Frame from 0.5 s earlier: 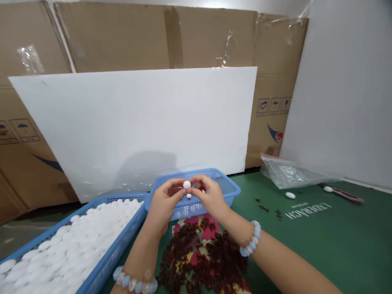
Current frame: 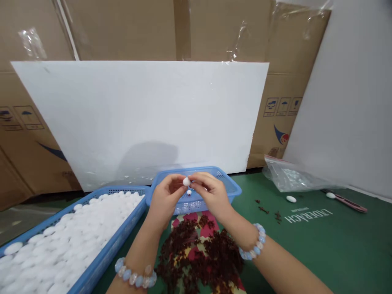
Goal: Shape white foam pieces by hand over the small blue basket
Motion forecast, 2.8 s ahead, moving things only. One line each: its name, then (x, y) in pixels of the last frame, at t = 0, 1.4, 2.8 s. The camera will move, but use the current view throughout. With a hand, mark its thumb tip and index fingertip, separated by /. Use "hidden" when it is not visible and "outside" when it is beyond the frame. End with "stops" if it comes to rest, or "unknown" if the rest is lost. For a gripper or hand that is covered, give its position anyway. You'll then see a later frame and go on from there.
right hand: (192, 183)/(186, 182) (188, 190)/(189, 192) (187, 185)/(185, 183)

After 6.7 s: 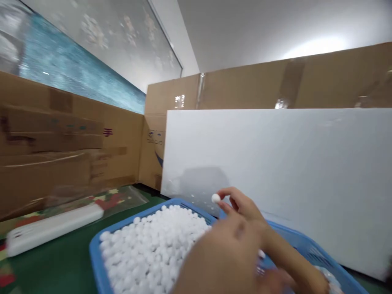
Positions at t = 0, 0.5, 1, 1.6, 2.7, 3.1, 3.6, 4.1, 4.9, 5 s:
white foam egg: (216, 198) (287, 234) (299, 229) (290, 238) (302, 232) (315, 244) (326, 248) (341, 262) (361, 272) (362, 273)
small brown stem cap: hidden hidden hidden (315, 245) (326, 249) (343, 261) (351, 261) (374, 277) hidden hidden
left hand: (236, 226)/(240, 214) (296, 239)/(292, 231) (299, 227)/(297, 215) (295, 238)/(294, 232) (303, 230)/(306, 225) (324, 245)/(309, 235) (329, 246)/(324, 239) (349, 265)/(337, 252) (380, 282)/(347, 263) (385, 286)/(350, 266)
right hand: (216, 201)/(213, 200) (318, 250)/(325, 228) outside (317, 248)/(312, 240) (325, 251)/(334, 230) (336, 263)/(353, 238) (349, 263)/(358, 239) (375, 282)/(381, 244) outside/(380, 243) outside/(385, 245)

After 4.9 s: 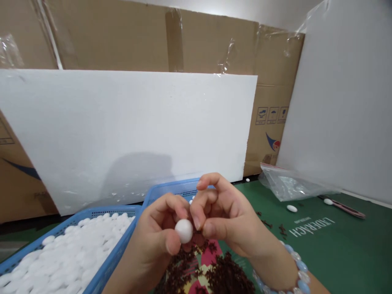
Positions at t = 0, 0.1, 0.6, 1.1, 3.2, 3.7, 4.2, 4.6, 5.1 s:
white foam egg: (184, 231) (183, 233) (184, 238) (179, 233) (186, 187) (185, 182) hidden hidden hidden
left hand: (185, 239)/(184, 223) (186, 242)/(184, 225) (186, 254)/(186, 231) (187, 247)/(181, 232) unknown
right hand: (199, 234)/(200, 191) (200, 232)/(202, 191) (194, 237)/(193, 195) (182, 244)/(190, 197) (191, 184)/(179, 192) (187, 184)/(184, 179) (186, 251)/(169, 250) (195, 287)/(178, 285) (196, 280)/(188, 290)

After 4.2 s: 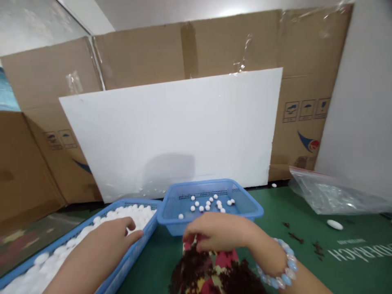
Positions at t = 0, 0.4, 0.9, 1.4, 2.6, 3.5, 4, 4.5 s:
white foam egg: hidden hidden hidden hidden (174, 178) (198, 185) (201, 188) (199, 185)
left hand: (138, 226)/(136, 236) (128, 240)/(135, 247) (127, 245)/(124, 242) (127, 255)/(122, 258) (181, 185)/(176, 172) (203, 190)/(198, 182) (203, 185)/(204, 180) (203, 180)/(201, 177)
right hand: (197, 243)/(183, 240) (206, 278)/(192, 272) (207, 272)/(201, 279) (206, 272)/(201, 281) (213, 233)/(219, 243) (217, 195)/(212, 197) (212, 201)/(210, 200) (211, 196)/(207, 193)

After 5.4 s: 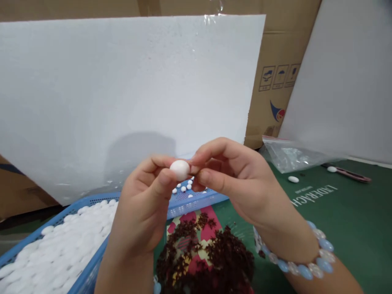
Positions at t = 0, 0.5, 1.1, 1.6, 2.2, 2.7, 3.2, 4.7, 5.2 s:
white foam egg: (180, 170) (195, 171) (187, 173) (188, 175) (187, 183) (184, 187) (199, 191) hidden hidden
small brown stem cap: (193, 171) (209, 176) (203, 183) (207, 179) (207, 188) (199, 187) hidden hidden hidden
left hand: (182, 161)/(185, 168) (201, 168)/(194, 159) (187, 171)/(191, 161) (191, 180)/(193, 164) (191, 185)/(191, 169) (195, 190)/(191, 177) (209, 196)/(204, 190) unknown
right hand: (194, 176)/(200, 167) (207, 174)/(212, 168) (202, 180)/(214, 154) (203, 182)/(216, 152) (207, 189)/(219, 153) (198, 186)/(207, 165) (193, 178)/(194, 164) outside unknown

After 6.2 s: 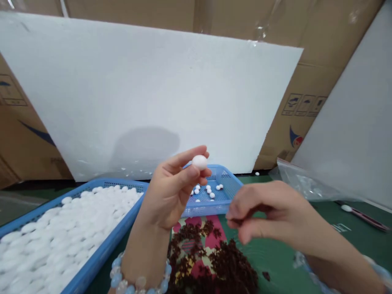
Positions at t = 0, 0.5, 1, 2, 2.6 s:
white foam egg: (200, 163) (222, 174) (244, 186) (229, 187) (220, 192)
small brown stem cap: hidden hidden hidden (236, 192) (225, 194)
left hand: (212, 167)/(207, 151) (228, 178)/(224, 166) (249, 190)/(252, 179) (231, 194)/(234, 192) (224, 196)/(223, 198)
right hand: (239, 252)/(245, 243) (249, 205)/(254, 204) (258, 202)/(278, 184) (230, 195)/(242, 179) (220, 194)/(224, 188)

